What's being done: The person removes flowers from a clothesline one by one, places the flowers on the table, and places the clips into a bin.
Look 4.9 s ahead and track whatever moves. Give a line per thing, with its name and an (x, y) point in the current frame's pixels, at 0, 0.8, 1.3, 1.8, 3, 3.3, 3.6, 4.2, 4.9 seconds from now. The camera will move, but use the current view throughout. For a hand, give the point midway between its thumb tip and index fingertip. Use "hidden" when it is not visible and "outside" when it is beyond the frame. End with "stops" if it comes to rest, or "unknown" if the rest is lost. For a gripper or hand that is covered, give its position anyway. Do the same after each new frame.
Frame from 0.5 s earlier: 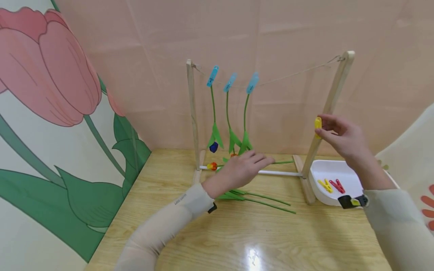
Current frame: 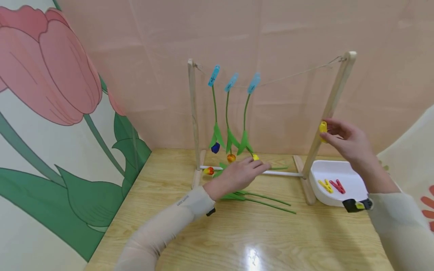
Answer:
yellow clothespin: (323, 128) (333, 142) (340, 154) (347, 163) (354, 175) (355, 176) (347, 188) stops
red-orange artificial tulip: (239, 170) (241, 176) (239, 178) (239, 179) (240, 181) (240, 182) (241, 186) stops
left hand: (271, 169) (275, 178) (278, 181) (280, 184) (281, 189) (281, 190) (282, 189) (281, 182) (272, 167)
right hand: (330, 129) (339, 142) (346, 154) (355, 164) (364, 176) (365, 177) (366, 175) (358, 168) (346, 156)

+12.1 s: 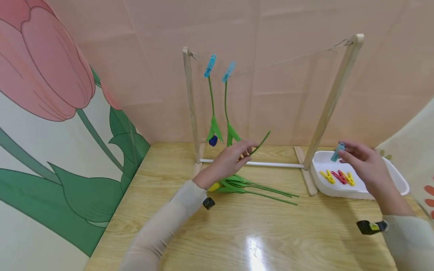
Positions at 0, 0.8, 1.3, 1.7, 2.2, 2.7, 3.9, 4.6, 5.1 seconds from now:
yellow artificial tulip: (240, 160) (245, 165) (245, 170) (245, 177) (246, 178) (246, 180) (242, 182) (243, 182) (243, 185)
light blue clothespin: (338, 153) (342, 159) (342, 160) (345, 162) (352, 164) (355, 164) (363, 168) (365, 170) (360, 181)
left hand: (263, 152) (272, 163) (271, 168) (272, 174) (276, 179) (277, 183) (276, 186) (278, 187) (276, 183)
right hand: (347, 149) (351, 156) (353, 158) (351, 160) (359, 160) (363, 165) (372, 168) (374, 170) (371, 165)

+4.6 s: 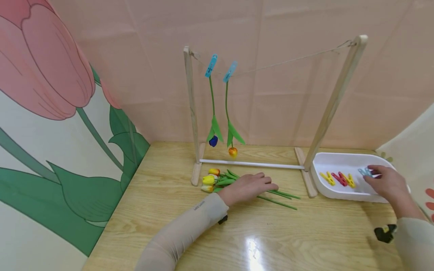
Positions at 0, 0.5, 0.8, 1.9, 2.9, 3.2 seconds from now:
light blue clothespin: (366, 172) (361, 183) (361, 183) (361, 183) hidden hidden
left hand: (278, 189) (276, 185) (273, 178) (243, 128) (235, 102) (236, 99)
right hand: (375, 172) (372, 167) (363, 157) (325, 121) (287, 74) (272, 65)

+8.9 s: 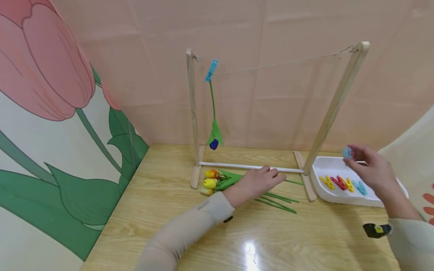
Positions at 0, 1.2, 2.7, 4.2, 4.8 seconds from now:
light blue clothespin: (347, 153) (371, 169) (374, 190) (374, 190) hidden
left hand: (285, 177) (285, 182) (281, 182) (252, 147) (236, 129)
right hand: (354, 153) (380, 170) unknown

